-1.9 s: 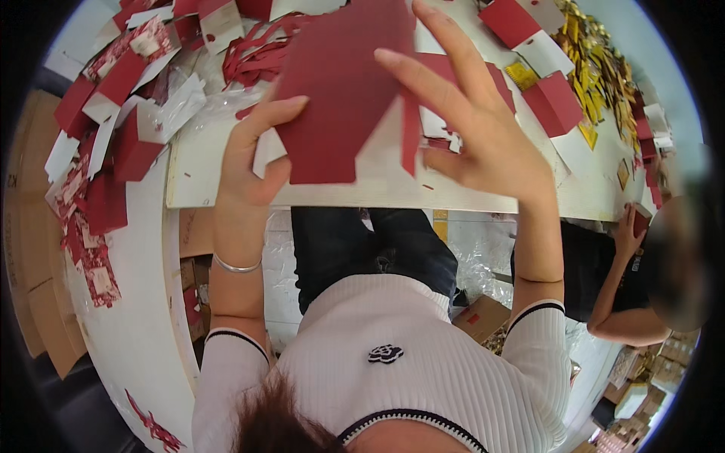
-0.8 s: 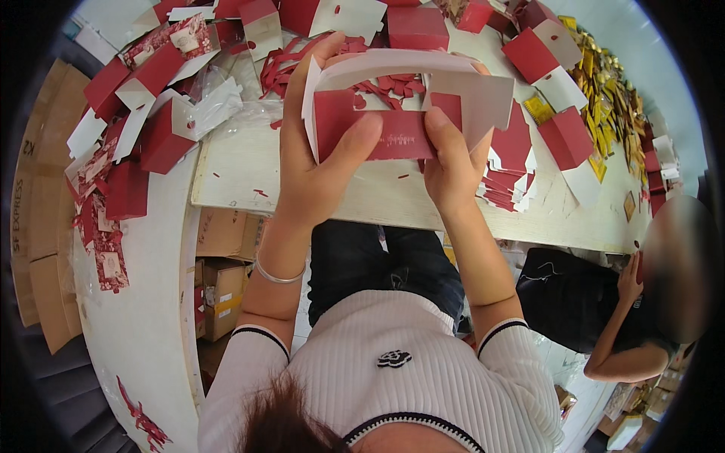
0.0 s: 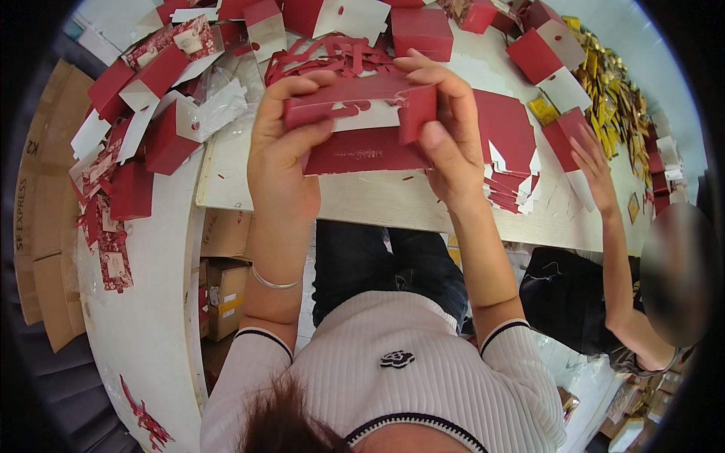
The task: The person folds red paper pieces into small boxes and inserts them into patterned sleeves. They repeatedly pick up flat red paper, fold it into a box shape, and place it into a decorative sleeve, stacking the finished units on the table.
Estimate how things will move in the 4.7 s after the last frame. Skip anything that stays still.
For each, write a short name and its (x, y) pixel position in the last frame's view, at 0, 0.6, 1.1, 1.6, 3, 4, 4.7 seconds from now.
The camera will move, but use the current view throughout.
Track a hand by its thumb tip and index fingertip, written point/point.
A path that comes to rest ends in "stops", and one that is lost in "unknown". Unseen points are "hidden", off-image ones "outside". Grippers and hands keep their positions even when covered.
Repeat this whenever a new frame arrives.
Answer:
red floral paper gift box: (362, 122) (373, 117) (360, 116) (373, 112) (381, 141) (310, 167) (302, 178)
left hand: (327, 128)/(311, 83) (325, 145)/(324, 156) (343, 127)/(322, 89) (313, 96)/(297, 83) (376, 211)/(335, 153) (319, 209)/(272, 166) (284, 198)/(247, 162)
right hand: (430, 129)/(410, 72) (425, 123)/(415, 128) (389, 127)/(395, 86) (446, 75)/(433, 41) (368, 184)/(362, 174) (327, 214)/(319, 205) (399, 152)/(394, 140)

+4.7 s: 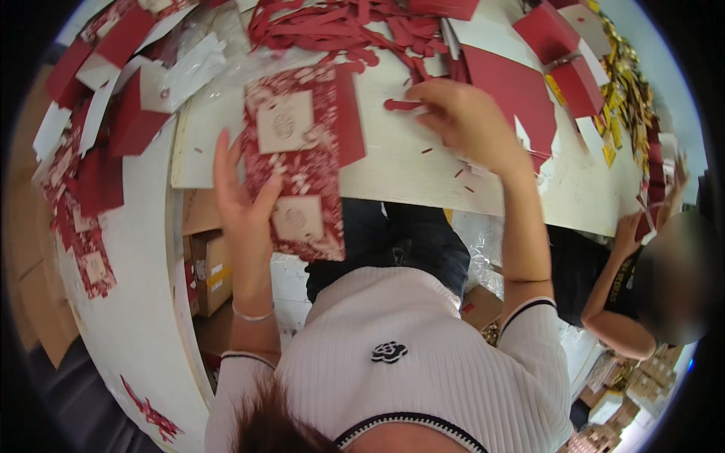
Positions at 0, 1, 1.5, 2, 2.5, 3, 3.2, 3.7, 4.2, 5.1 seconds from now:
red floral paper gift box: (300, 147) (384, 109) (384, 109) (384, 109) (384, 109) (384, 109) (384, 109) (378, 113) (373, 125) (367, 119)
red paper handle strip: (403, 105) (473, 82) (410, 143) (398, 147) (395, 149) (398, 150) (407, 138) (391, 107) (385, 114) (373, 111)
left hand: (279, 174)/(230, 131) (383, 156)/(343, 95) (391, 147)/(384, 138) (388, 155)/(393, 138) (388, 151)/(403, 121) (390, 155)/(387, 103) (379, 151)/(374, 125) (372, 141)/(378, 131) (361, 149)/(367, 134) (356, 136)/(366, 121)
right hand: (420, 119)/(413, 104) (478, 111)/(458, 103) (455, 145)/(427, 94) (406, 161)/(401, 91) (403, 152)/(412, 142) (409, 152)/(414, 134) (421, 142)/(424, 132) (402, 105)/(397, 98) (398, 117)/(389, 106) (380, 110)/(371, 105)

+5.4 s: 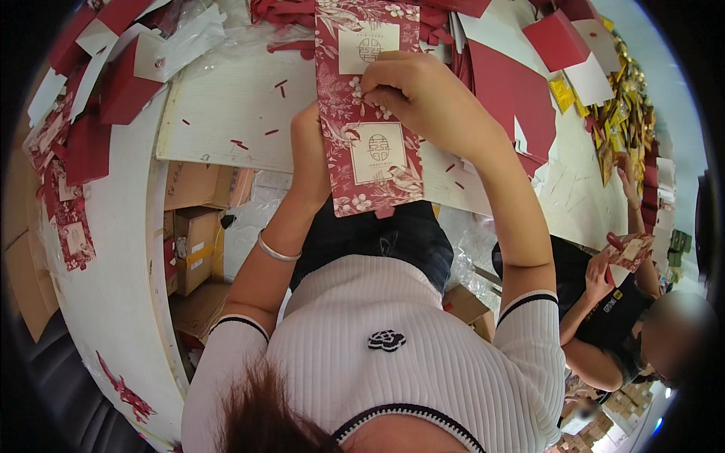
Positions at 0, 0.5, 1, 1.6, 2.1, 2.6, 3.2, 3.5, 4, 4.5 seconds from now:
red floral paper gift box: (362, 108) (365, 108) (344, 110) (296, 107) (594, 135) stops
red paper handle strip: (372, 93) (389, 72) (364, 59) (307, 67) hidden hidden hidden hidden hidden hidden
red floral paper gift box: (512, 96) (512, 96) (512, 96) (512, 96) (512, 96) (509, 101) (532, 83) (503, 74) (406, 158) (376, 172)
left hand: (343, 108)/(357, 109) (341, 107)/(366, 108) (319, 118)/(331, 109) (274, 53)/(288, 45) (450, 159)/(441, 112) (483, 133)/(494, 86) (476, 113)/(457, 22) (437, 127)/(418, 54) (342, 156)/(339, 100) (341, 267)/(241, 93)
right hand: (373, 93)/(366, 84) (376, 85)/(369, 70) (358, 77)/(346, 49) (435, 232)/(474, 74) (557, 134)/(560, 128) (484, 42)/(506, 42) (494, 32)/(500, 37) (445, 80)/(463, 87) (479, 211)/(463, 199) (382, 223)/(426, 102)

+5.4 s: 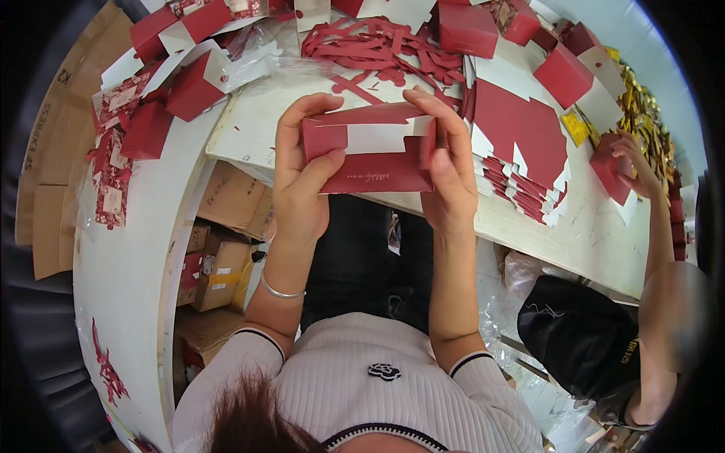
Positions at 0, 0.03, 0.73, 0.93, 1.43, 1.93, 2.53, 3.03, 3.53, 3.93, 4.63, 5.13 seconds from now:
red floral paper gift box: (369, 147) (369, 147) (373, 142) (372, 145) (347, 179) (372, 140) (345, 169) (354, 143) (345, 126) stops
red paper handle strip: hidden hidden hidden hidden hidden hidden hidden hidden (417, 73) (464, 144) (389, 185) (382, 229)
left hand: (339, 151)/(319, 96) (339, 152)/(320, 100) (352, 157)/(344, 127) (352, 157)/(340, 127) (315, 179)/(281, 142) (247, 115)/(235, 85) (327, 177)/(334, 163) (324, 153)/(342, 150) (307, 135)/(302, 107) (390, 184)/(389, 143) (381, 193)/(373, 161) (379, 233)/(372, 225)
right hand: (438, 156)/(422, 100) (429, 154)/(420, 100) (394, 149)/(406, 116) (398, 159)/(407, 126) (382, 187)/(402, 128) (384, 154)/(395, 90) (388, 180)/(358, 154) (426, 102)/(426, 74) (447, 68)/(448, 62) (478, 135)/(476, 123) (401, 165)/(399, 163) (384, 206)/(365, 189)

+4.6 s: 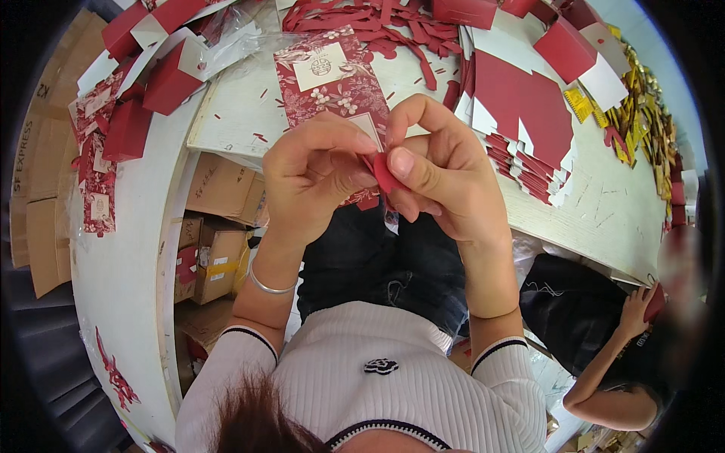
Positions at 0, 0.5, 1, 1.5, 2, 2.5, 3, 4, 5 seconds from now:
red floral paper gift box: (332, 100) (332, 100) (332, 100) (329, 116) (333, 122) (342, 120) (344, 116) (350, 109) (335, 94)
red paper handle strip: (383, 173) (378, 223) (371, 206) (348, 98) (344, 96) (351, 93) (345, 97) (363, 73) (278, 90)
left hand: (374, 182)/(363, 145) (374, 225)/(366, 219) (346, 230)/(338, 223) (332, 151)/(345, 137) (310, 132)/(330, 115) (333, 128)/(335, 116) (332, 121)/(335, 109) (324, 101)/(344, 98) (244, 80)/(254, 59)
right hand: (397, 149)/(394, 147) (379, 198)/(356, 178) (366, 228)/(358, 217) (347, 101)/(345, 94) (344, 105)/(339, 94) (349, 96)/(349, 92) (350, 93)/(347, 89) (358, 80)/(353, 70) (377, 19)/(357, 0)

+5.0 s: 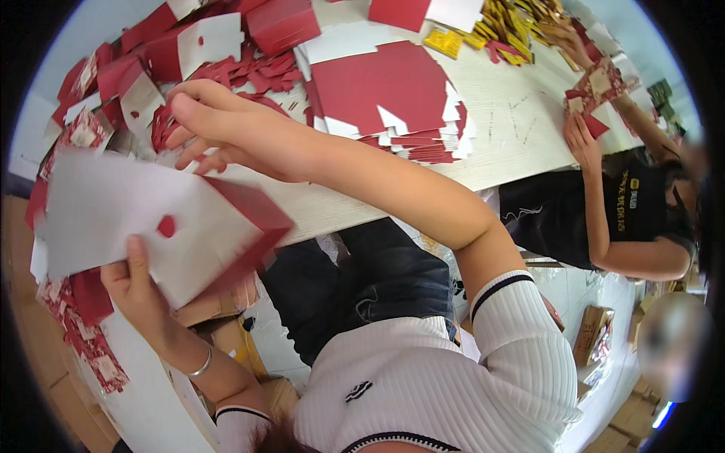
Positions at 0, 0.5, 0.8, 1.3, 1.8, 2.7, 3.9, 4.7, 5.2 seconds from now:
red floral paper gift box: (187, 232) (488, 26) stops
red floral paper gift box: (379, 88) (379, 88) (374, 95) (365, 95) (234, 184) (241, 211) (236, 221) (237, 223) (225, 196)
left hand: (139, 238)/(137, 213) (279, 156)/(281, 132) (391, 131)/(336, 90) (397, 126)/(303, 71) (196, 198)/(199, 158) (209, 238)/(171, 192) (200, 228)/(178, 220) (231, 230)/(205, 217) (235, 238)/(219, 228)
right hand: (182, 143)/(175, 116) (482, 68)/(465, 63) (359, 53)/(365, 47) (338, 26)/(344, 10) (326, 174)/(239, 185) (263, 194)/(253, 134) (263, 202)/(243, 173) (261, 210)/(239, 187) (249, 205)/(246, 164)

